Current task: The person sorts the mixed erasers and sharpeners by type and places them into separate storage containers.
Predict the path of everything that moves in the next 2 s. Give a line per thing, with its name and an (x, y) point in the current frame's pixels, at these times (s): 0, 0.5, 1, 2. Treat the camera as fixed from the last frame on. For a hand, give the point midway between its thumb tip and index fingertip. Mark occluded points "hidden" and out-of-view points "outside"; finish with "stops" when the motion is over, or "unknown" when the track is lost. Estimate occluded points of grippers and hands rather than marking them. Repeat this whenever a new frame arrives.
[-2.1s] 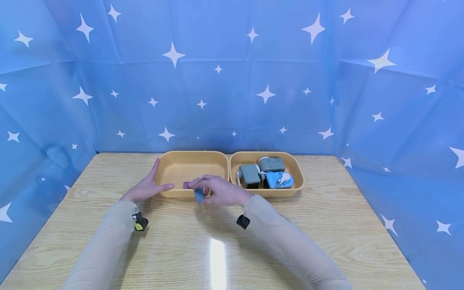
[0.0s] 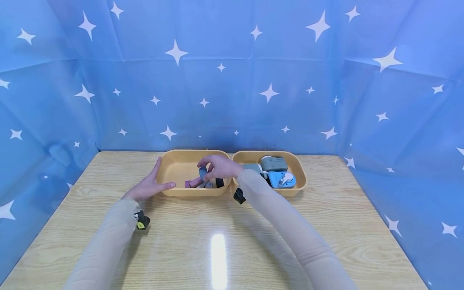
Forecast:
right hand: (206, 173) (206, 165) (211, 175) (226, 189)

